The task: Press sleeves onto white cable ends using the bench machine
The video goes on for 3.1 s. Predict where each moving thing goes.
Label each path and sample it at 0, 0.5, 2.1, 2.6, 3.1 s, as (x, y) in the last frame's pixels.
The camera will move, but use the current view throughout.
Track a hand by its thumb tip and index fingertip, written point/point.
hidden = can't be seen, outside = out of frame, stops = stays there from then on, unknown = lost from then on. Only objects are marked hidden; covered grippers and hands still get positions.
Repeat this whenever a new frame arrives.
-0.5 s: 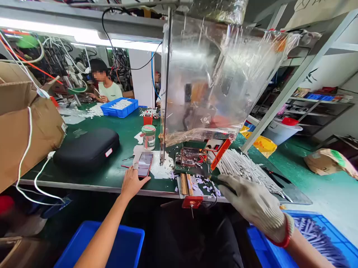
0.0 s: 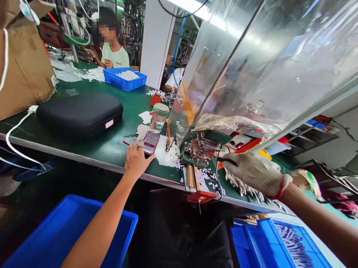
scraper with yellow-green handle: (226, 171) (212, 163) (256, 219) hidden hidden
left hand: (154, 155)/(144, 145) (156, 156)/(146, 145) (146, 148)/(143, 147) (142, 147)/(141, 149) (142, 147)/(141, 150)

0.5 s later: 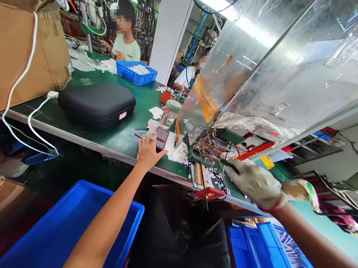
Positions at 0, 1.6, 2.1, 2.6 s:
scraper with yellow-green handle: (223, 162) (262, 218) hidden hidden
left hand: (166, 151)/(157, 139) (158, 142)/(155, 140) (154, 141)/(152, 142) (154, 140)/(153, 143)
right hand: (226, 164)/(228, 160) (279, 236)/(260, 219) unknown

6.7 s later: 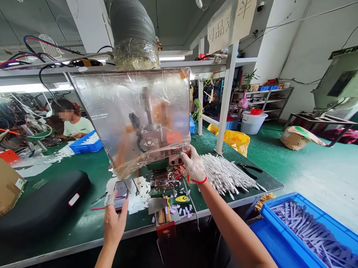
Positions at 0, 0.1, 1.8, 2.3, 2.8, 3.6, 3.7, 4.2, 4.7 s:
left hand: (126, 199)/(116, 191) (123, 208)/(110, 200) unknown

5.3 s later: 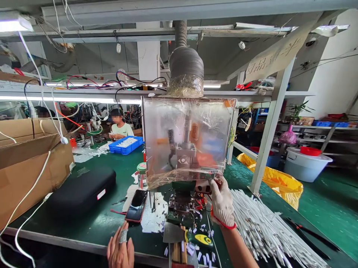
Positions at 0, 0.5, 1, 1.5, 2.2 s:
right hand: (213, 180)/(216, 174) (213, 180)/(216, 174) (213, 181)/(216, 175) (206, 179)/(218, 174) (206, 181)/(216, 174)

